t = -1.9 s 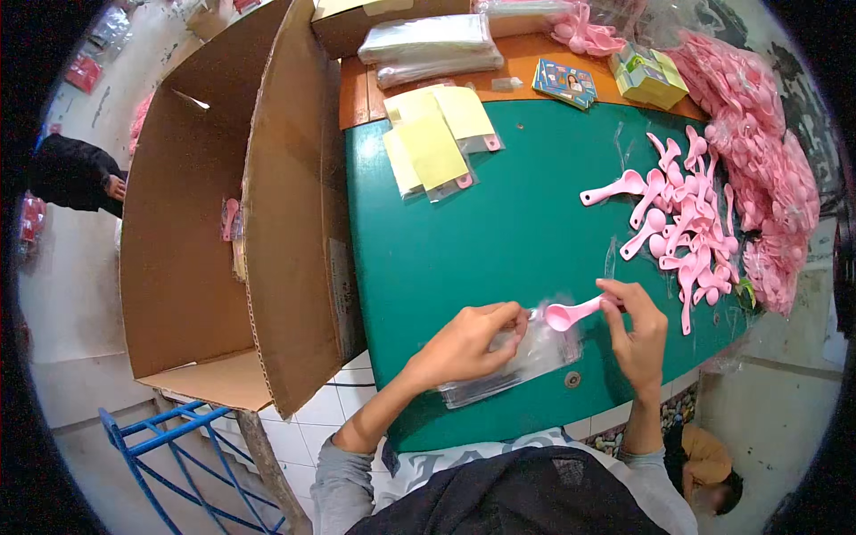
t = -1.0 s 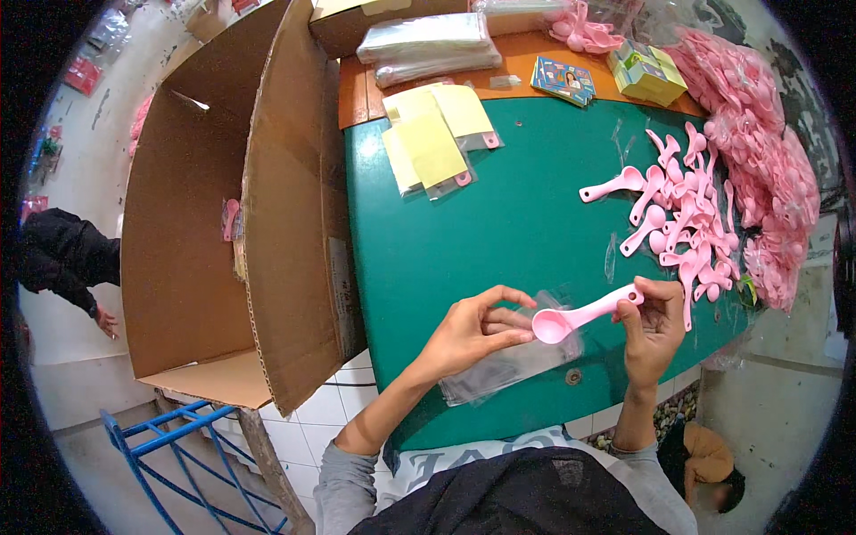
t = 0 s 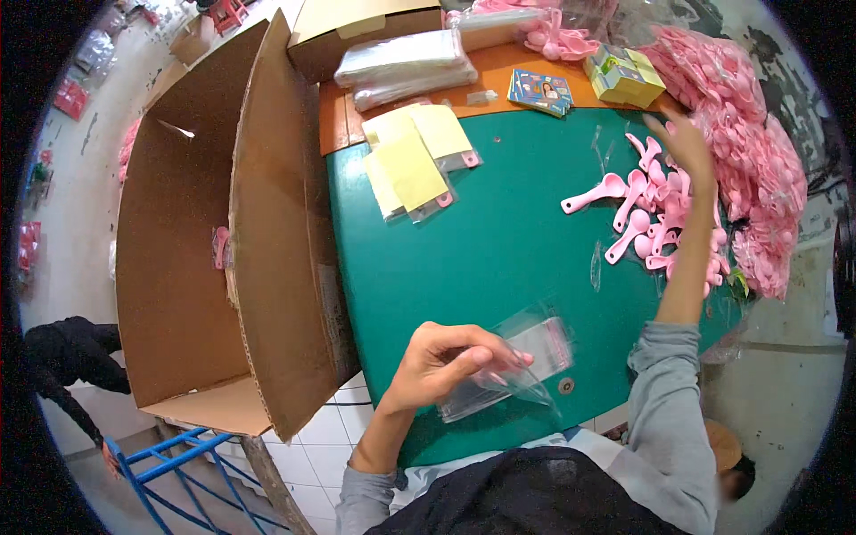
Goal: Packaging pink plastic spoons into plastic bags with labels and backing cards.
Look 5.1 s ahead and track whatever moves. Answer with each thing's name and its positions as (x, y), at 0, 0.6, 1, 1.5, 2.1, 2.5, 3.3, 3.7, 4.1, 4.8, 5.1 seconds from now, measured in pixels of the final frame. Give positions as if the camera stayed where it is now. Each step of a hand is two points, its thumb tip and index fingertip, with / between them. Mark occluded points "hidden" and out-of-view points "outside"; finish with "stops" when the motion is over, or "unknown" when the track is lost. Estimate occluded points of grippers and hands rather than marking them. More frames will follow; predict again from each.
pink plastic spoon: (492, 373) (475, 370) (470, 350) (489, 345) (501, 362) (504, 358) (515, 315) (520, 315) (560, 353) (536, 333) (526, 324)
clear plastic bag: (511, 374) (488, 345) (487, 335) (505, 341) (512, 351) (515, 344) (522, 303) (529, 305) (525, 324) (490, 270) (489, 277)
printed card with yellow back: (540, 90) (535, 87) (541, 245) (539, 339) (521, 342) (516, 334) (515, 297) (511, 301) (500, 316) (488, 251) (486, 262)
left hand: (490, 346)/(511, 358) (480, 320)/(506, 324) (479, 311)/(500, 313) (505, 316)/(513, 310) (524, 333)/(520, 329) (522, 329)/(505, 317) (479, 313)/(467, 259) (475, 310)/(476, 271) (474, 289)/(474, 264) (468, 338)/(462, 292) (473, 332)/(464, 288)
right hand: (650, 115)/(659, 111) (563, 83)/(578, 76) (609, 220)/(598, 196) (589, 312)/(583, 294) (540, 339)/(545, 324) (535, 327)/(539, 316) (550, 297)/(556, 286) (556, 298)/(553, 283) (553, 291)/(504, 264) (491, 347)/(493, 328) (492, 359)/(497, 346)

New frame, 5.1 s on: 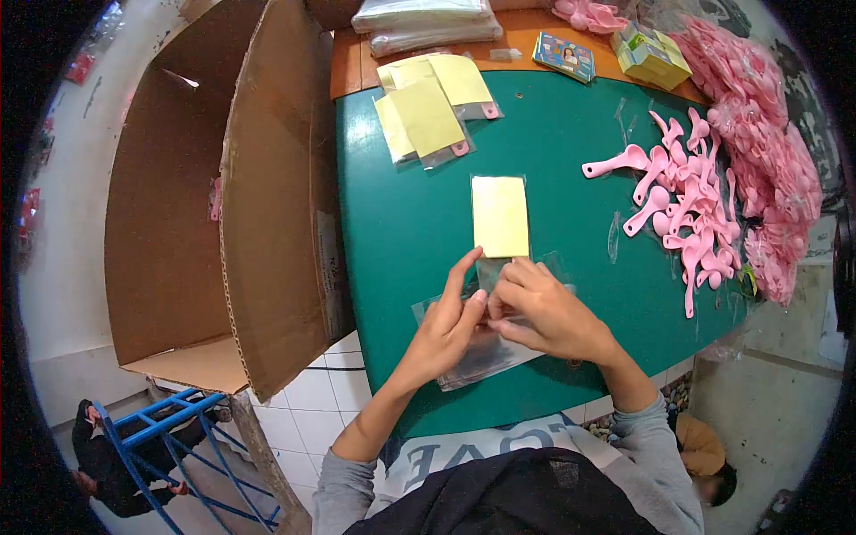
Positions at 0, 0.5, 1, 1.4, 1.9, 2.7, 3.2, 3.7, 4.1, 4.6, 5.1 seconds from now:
pink plastic spoon: (537, 289) (521, 275) (530, 303) (529, 310) (525, 311) (373, 146) stops
clear plastic bag: (500, 235) (502, 244) (507, 269) (503, 269) (501, 271) (359, 116) stops
printed card with yellow back: (500, 217) (500, 226) (504, 254) (503, 261) (501, 261) (359, 109) stops
pink plastic spoon: (617, 162) (617, 162) (617, 162) (617, 162) (617, 162) (640, 181) (586, 220) (555, 254) (500, 298) (483, 290) (490, 288)
clear plastic bag: hidden hidden hidden hidden hidden (506, 321) (515, 277) (527, 283) (507, 286) (514, 265) (505, 271)
printed card with yellow back: (564, 55) (564, 55) (564, 55) (564, 55) (564, 55) (564, 55) (564, 55) (564, 55) (564, 55) (568, 56) (585, 240)
left hand: (480, 293)/(474, 244) (489, 292)/(511, 287) (494, 329)/(492, 302) (493, 321)/(484, 313) (487, 318)/(477, 282) (525, 277)/(528, 260) (526, 252)/(518, 233) (538, 250)/(545, 229) (524, 242)/(535, 248) (510, 220)/(527, 229) (507, 227)/(524, 238)
right hand: (499, 324)/(505, 310) (688, 211)/(687, 191) (536, 314)/(542, 305) (535, 299)/(541, 296) (530, 302)/(529, 266) (647, 159)/(643, 137) (618, 196)/(625, 178) (572, 230)/(588, 200) (594, 261)/(539, 236) (588, 47)/(602, 51) (619, 221)/(621, 203)

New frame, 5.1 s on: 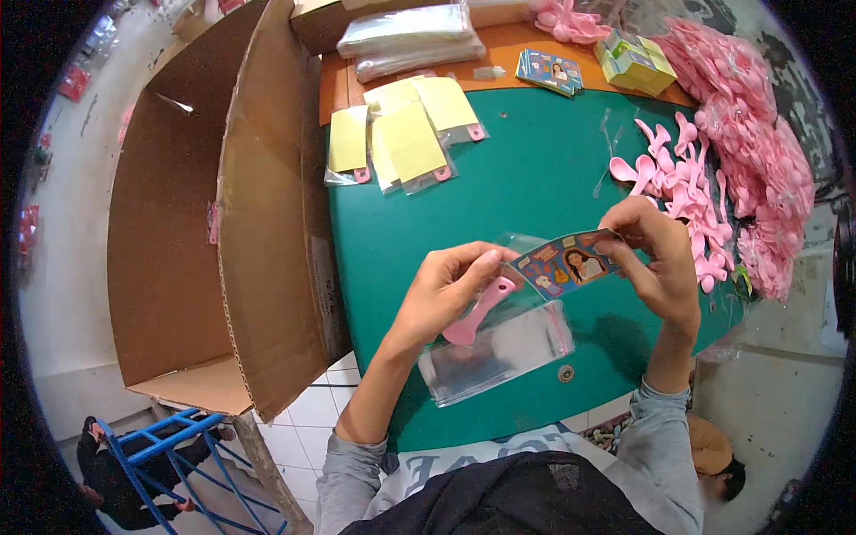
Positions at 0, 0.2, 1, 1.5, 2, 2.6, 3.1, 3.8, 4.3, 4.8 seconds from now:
pink plastic spoon: (479, 310) (482, 319) (499, 332) (526, 295) hidden hidden (516, 269) (523, 278) stops
clear plastic bag: (495, 292) (516, 288) (519, 326) (529, 279) (520, 229) (519, 230) (508, 234) (499, 250) stops
printed card with yellow back: (567, 263) (603, 205) (537, 297) (522, 266) (519, 204) (519, 208) (509, 219) (496, 233) stops
left hand: (495, 250)/(513, 259) (507, 259)/(524, 263) (525, 296)/(510, 225) (487, 290)/(475, 202) (484, 255)/(471, 218) (495, 263)/(489, 227) (489, 261)/(501, 236) (483, 308)/(485, 282) (490, 293)/(477, 288) (485, 288)/(477, 272)
right hand: (603, 240)/(604, 222) (638, 189)/(649, 186) (546, 307)/(547, 293) (558, 258)/(572, 255) (518, 290)/(512, 256) (510, 301)/(513, 288) (659, 180)/(658, 171) (532, 288)/(536, 279) (526, 274)/(531, 274) (525, 274)/(525, 248)

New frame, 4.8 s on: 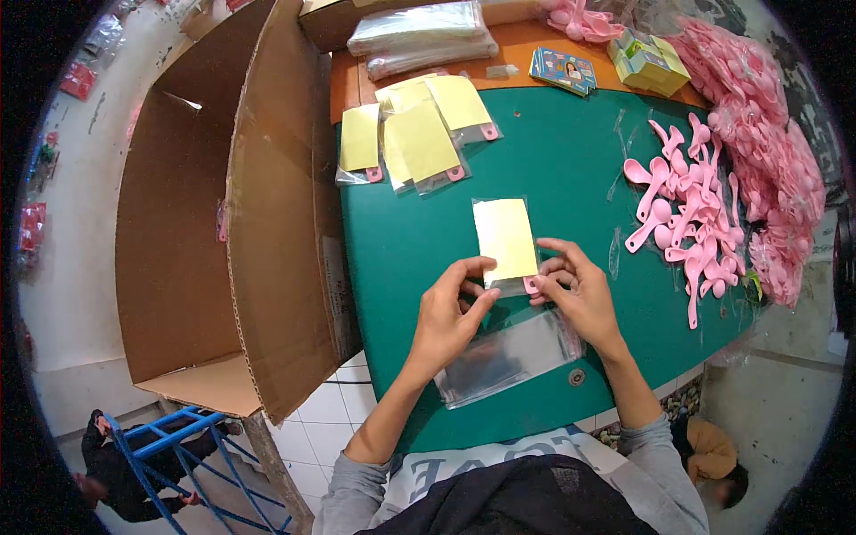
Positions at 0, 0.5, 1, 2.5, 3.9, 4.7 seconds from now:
clear plastic bag: (360, 144) (380, 128) (383, 110) stops
printed card with yellow back: (360, 138) (380, 121) (382, 103) stops
pink plastic spoon: (531, 285) (481, 144) (484, 126) stops
clear plastic bag: (507, 247) (460, 107) (468, 95) stops
printed card with yellow back: (506, 239) (457, 98) (467, 88) stops
pink plastic spoon: (642, 175) (642, 175) (645, 175) (545, 272) (495, 314) (532, 332)
clear plastic bag: hidden hidden (515, 349) (513, 288) (505, 291) (533, 321)
printed card with yellow back: (564, 70) (564, 70) (564, 70) (564, 70) (571, 248) (548, 303)
left hand: (496, 290)/(488, 273) (443, 157)/(399, 129) (530, 306)/(524, 280) (520, 266)/(524, 277) (507, 248)/(521, 266) (534, 309)/(539, 281)
right hand: (537, 275)/(537, 249) (517, 143)/(516, 122) (644, 174)/(643, 150) (570, 244)/(561, 210) (599, 228)/(587, 197) (559, 297)/(562, 284)

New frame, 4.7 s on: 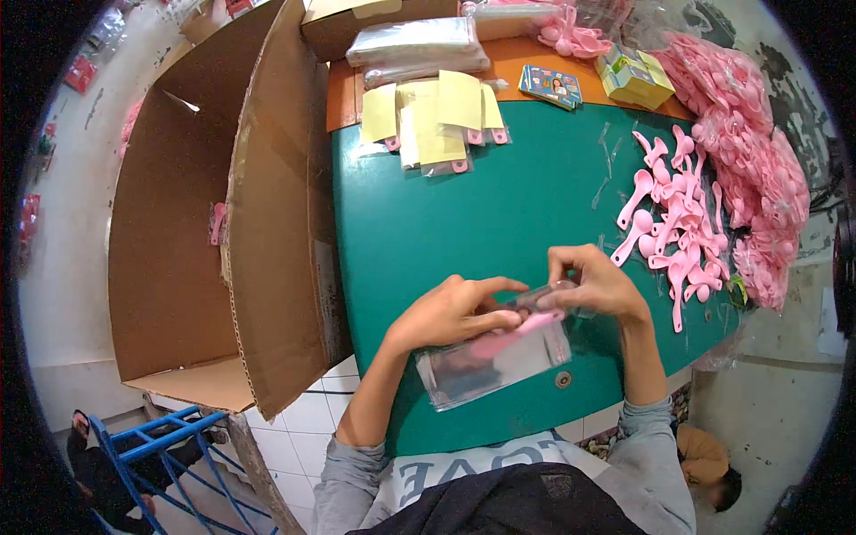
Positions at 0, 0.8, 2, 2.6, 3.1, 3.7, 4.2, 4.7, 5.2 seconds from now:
pink plastic spoon: (518, 333) (526, 285) hidden (510, 274) (506, 279) (515, 275) (511, 281) stops
clear plastic bag: (519, 325) (533, 270) (491, 247) (494, 248) (492, 256) (496, 253) (486, 245) stops
printed card with yellow back: (532, 304) (513, 259) (490, 227) (492, 230) (491, 231) (493, 230) (485, 236) stops
left hand: (519, 313)/(524, 287) (486, 277)/(489, 241) (466, 297)/(466, 246) (479, 295)/(472, 240) (474, 288)/(491, 283) (474, 299)/(476, 268) (481, 288)/(472, 285) (476, 281)/(455, 257) (466, 278)/(465, 241)
right hand: (544, 301)/(547, 289) (556, 261)/(549, 254) (488, 330)/(489, 308) (490, 333)/(494, 322) (675, 194)/(688, 183) (520, 288)/(530, 275) (516, 272)/(521, 272) (516, 270)/(516, 250) (523, 268)/(516, 239)

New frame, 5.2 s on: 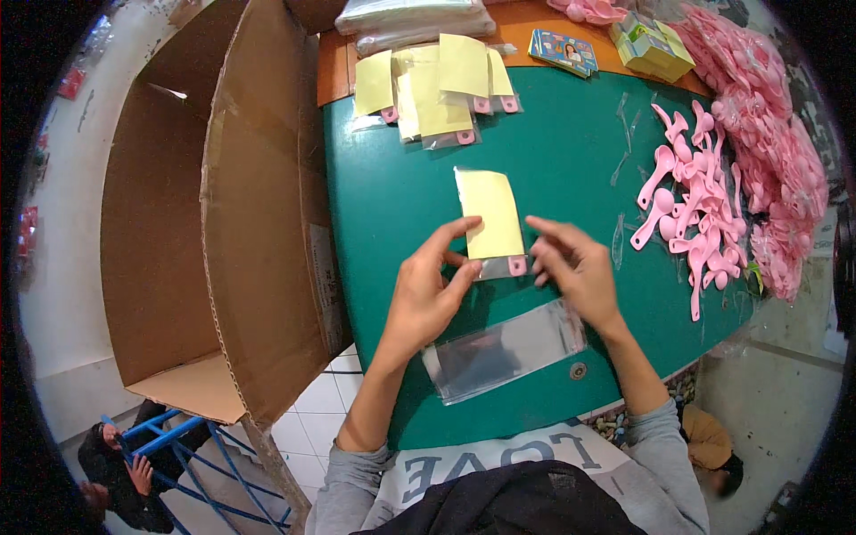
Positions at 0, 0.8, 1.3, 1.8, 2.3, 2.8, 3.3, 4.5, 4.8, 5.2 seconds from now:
pink plastic spoon: (518, 265) (436, 160) stops
clear plastic bag: (492, 223) (410, 129) stops
printed card with yellow back: (490, 214) (407, 120) stops
pink plastic spoon: (655, 175) (700, 171) (620, 247) (592, 286) (595, 254) (558, 280) (519, 301) (527, 304) (539, 310) (521, 272)
clear plastic bag: hidden (513, 350) (516, 348) (514, 332) (519, 308) (521, 296) (528, 276) (532, 284) (545, 294) (543, 256)
printed card with yellow back: (563, 51) (563, 51) (563, 51) (563, 51) (563, 51) (563, 51) (563, 51) (596, 264) (559, 279) (540, 244)
left hand: (475, 262)/(473, 221) (537, 316)/(542, 292) (536, 314)/(538, 301) (530, 300)/(521, 288) (531, 287)/(523, 264) (534, 276)/(536, 254) (487, 260)/(513, 257) (523, 263)/(534, 254) (544, 279)/(551, 242) (488, 277)/(482, 203)
right hand: (537, 249)/(528, 217) (690, 167)/(689, 157) (622, 214)/(620, 176) (587, 249)/(592, 232) (633, 207)/(646, 199) (592, 234)/(606, 225) (571, 54)/(555, 79) (644, 241)/(652, 229) (578, 283)/(586, 259) (562, 262)/(581, 251)

